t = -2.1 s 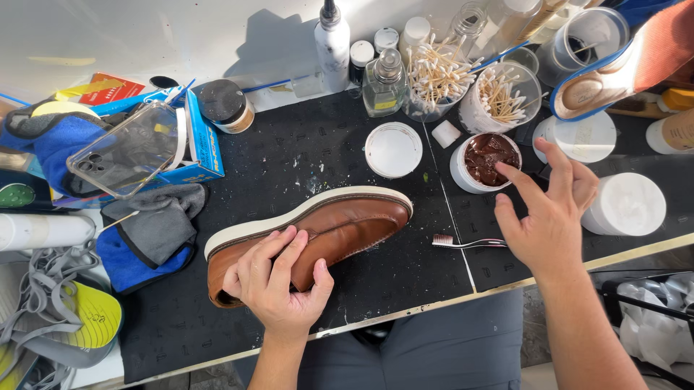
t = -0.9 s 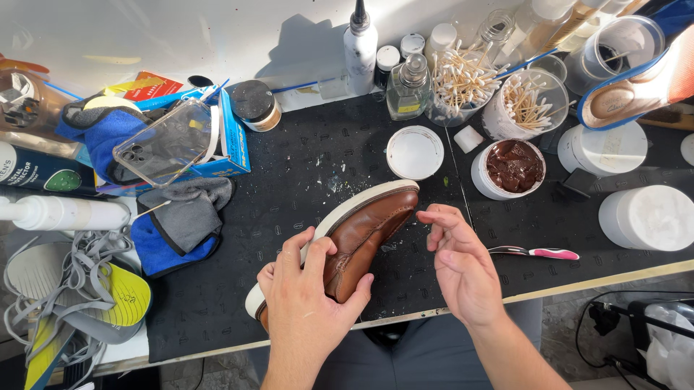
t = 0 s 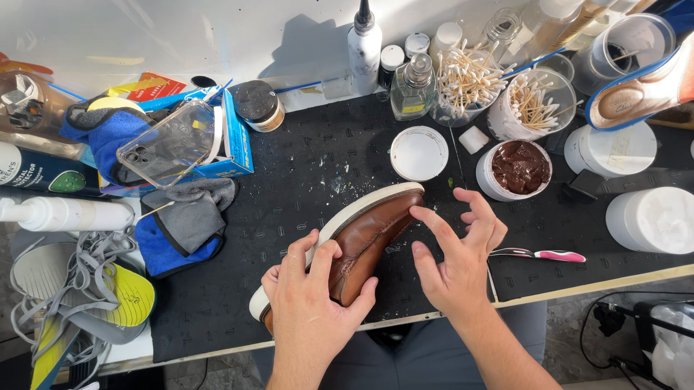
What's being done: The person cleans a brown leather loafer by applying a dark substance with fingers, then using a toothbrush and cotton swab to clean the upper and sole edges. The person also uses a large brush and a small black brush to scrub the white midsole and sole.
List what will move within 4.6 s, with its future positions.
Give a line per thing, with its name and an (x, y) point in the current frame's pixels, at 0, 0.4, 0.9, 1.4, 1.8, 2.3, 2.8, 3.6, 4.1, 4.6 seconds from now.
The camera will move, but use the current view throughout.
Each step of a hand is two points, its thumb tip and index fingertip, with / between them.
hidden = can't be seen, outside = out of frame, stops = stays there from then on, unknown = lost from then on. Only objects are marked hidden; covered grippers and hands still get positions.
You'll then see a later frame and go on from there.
left hand: (371, 286)/(336, 249) (371, 287)/(337, 250) (371, 289)/(335, 250) (370, 286)/(335, 249) (372, 285)/(336, 250) (372, 286)/(336, 253) (371, 285)/(332, 243) (373, 286)/(327, 240) stops
right hand: (406, 252)/(404, 217) (409, 251)/(403, 217) (410, 251)/(396, 220) (409, 253)/(392, 221) (415, 250)/(397, 221) (441, 236)/(432, 195) (395, 270)/(381, 229) (423, 253)/(406, 210) (417, 254)/(394, 217) (430, 238)/(404, 209)

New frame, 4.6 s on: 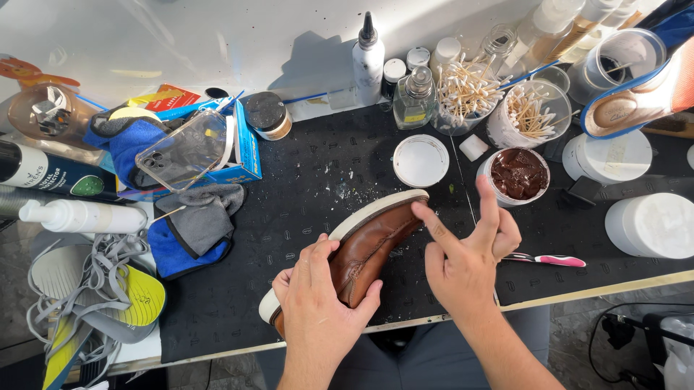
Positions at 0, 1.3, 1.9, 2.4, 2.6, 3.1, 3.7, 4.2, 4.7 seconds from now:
brown leather loafer: (345, 257) (359, 269) (355, 281) (353, 278) (348, 275) (327, 279) (328, 274) (322, 264) (326, 256)
left hand: (377, 288)/(331, 239) (399, 294)/(344, 241) (359, 330)/(329, 262) (362, 323)/(326, 258) (348, 317)/(319, 257) (284, 255)/(287, 239) (297, 345)/(217, 283) (264, 316)/(208, 260) (290, 321)/(212, 259)
right hand: (430, 242)/(404, 213) (424, 275)/(445, 220) (403, 296)/(389, 262) (397, 296)/(374, 267) (408, 278)/(388, 246) (438, 263)/(462, 225) (429, 269)/(449, 225) (434, 269)/(458, 227) (434, 270)/(446, 233)

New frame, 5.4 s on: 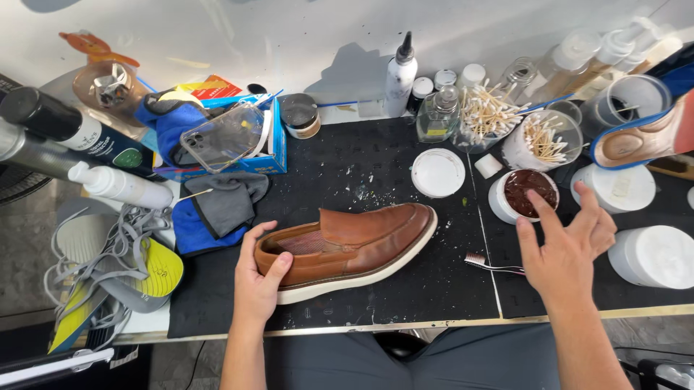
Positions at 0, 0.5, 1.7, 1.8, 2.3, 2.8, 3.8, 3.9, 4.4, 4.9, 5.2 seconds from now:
brown leather loafer: (347, 251) (353, 255) (360, 256) (359, 254) (360, 253) (362, 239) (372, 243) (370, 241) stops
left hand: (290, 253)/(273, 226) (301, 261)/(277, 229) (317, 272)/(289, 246) (316, 270)/(290, 246) (314, 273)/(287, 239) (364, 253)/(369, 224) (366, 258)/(388, 208) (362, 258)/(385, 209) (361, 241)/(387, 198) (360, 242)/(382, 209) (355, 240)/(375, 210)
right hand: (522, 222)/(532, 201) (520, 225)/(533, 205) (400, 267)/(398, 243) (392, 278)/(391, 250) (381, 286)/(383, 255) (409, 263)/(407, 237) (392, 283)/(392, 251) (398, 282)/(399, 250) (384, 277)/(390, 244) (377, 270)/(384, 242) (410, 267)/(414, 241)

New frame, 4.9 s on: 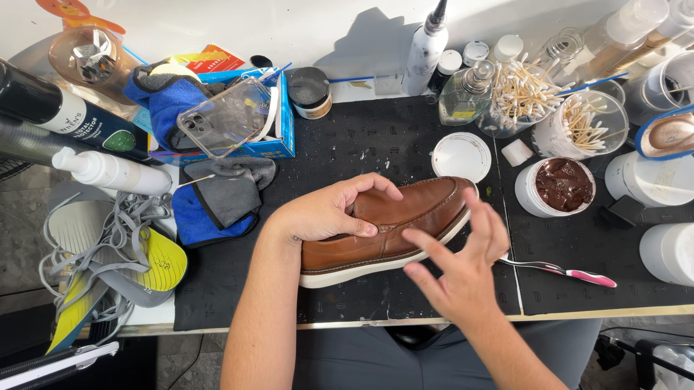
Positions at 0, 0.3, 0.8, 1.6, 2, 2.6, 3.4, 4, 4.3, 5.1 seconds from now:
brown leather loafer: (385, 231) (383, 230) (395, 243) (393, 237) stops
left hand: (377, 238)/(401, 201) (371, 235)/(394, 203) (392, 247)/(402, 222) (395, 262)/(398, 208) (393, 262)/(396, 208) (391, 235)/(393, 204) (394, 239)/(382, 216) (392, 237)/(390, 212) stops
right hand: (395, 269)/(403, 237) (430, 264)/(436, 237) (555, 226)/(558, 199) (513, 243)/(524, 212) (421, 271)/(410, 243) (416, 263)/(411, 233) (414, 276)/(412, 244) (422, 255)/(422, 226) (419, 258)/(421, 231) (412, 284)/(411, 248)

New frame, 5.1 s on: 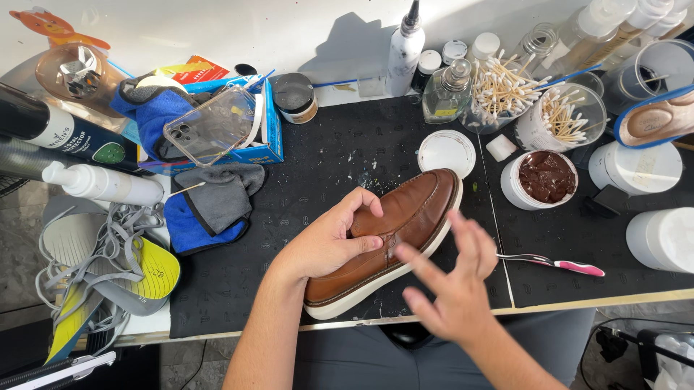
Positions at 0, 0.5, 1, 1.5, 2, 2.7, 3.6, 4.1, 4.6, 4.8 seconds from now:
pink and white toothbrush: (542, 260) (542, 260) (542, 260) (542, 260) (542, 260) (516, 269) (469, 270) (476, 277) (478, 274) (481, 270)
left hand: (384, 243)/(380, 218) (384, 242)/(379, 219) (388, 246)/(383, 225) (389, 248)/(386, 226) (391, 252)/(392, 228) (411, 262)/(400, 225) (375, 287)/(393, 225) stops
right hand: (404, 285)/(402, 249) (395, 293)/(392, 259) (421, 265)/(420, 232) (427, 271)/(432, 235) (474, 271)/(481, 243) (526, 275)/(524, 251) (471, 284)/(466, 271) (474, 287)/(469, 265) (480, 289)/(473, 262) (483, 286)/(477, 263)

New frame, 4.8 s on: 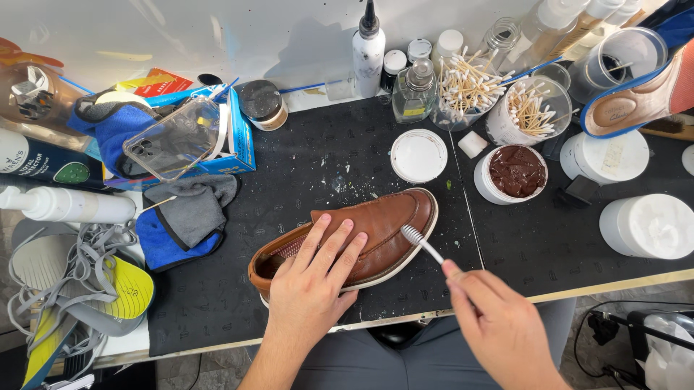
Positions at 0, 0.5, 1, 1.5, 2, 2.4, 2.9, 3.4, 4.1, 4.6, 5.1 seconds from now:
brown leather loafer: (345, 244) (344, 244) (344, 244) (338, 247) (331, 247) (329, 246) (326, 249) (328, 254) (333, 256) stops
pink and white toothbrush: (450, 269) (447, 268) (460, 257) (465, 256) (488, 229) stops
cotton swab: hidden hidden hidden hidden hidden hidden hidden (563, 115) (423, 240) (422, 238) (421, 233)
left hand: (352, 294)/(361, 235) (351, 295)/(362, 237) (352, 293)/(363, 236) (348, 291)/(358, 235) (336, 291)/(349, 232) (338, 289)/(346, 232) (350, 288)/(345, 229) (396, 266)/(375, 220) (400, 273)/(379, 232) stops
right hand: (455, 284)/(448, 262) (451, 284)/(443, 267) (457, 276)/(453, 269) (464, 264)/(464, 246) (544, 123)/(541, 110) (519, 116)/(516, 100) (524, 113)/(526, 94) (569, 112)/(571, 109) (424, 243)/(428, 236) (422, 240)/(425, 233) (419, 235)/(424, 230)

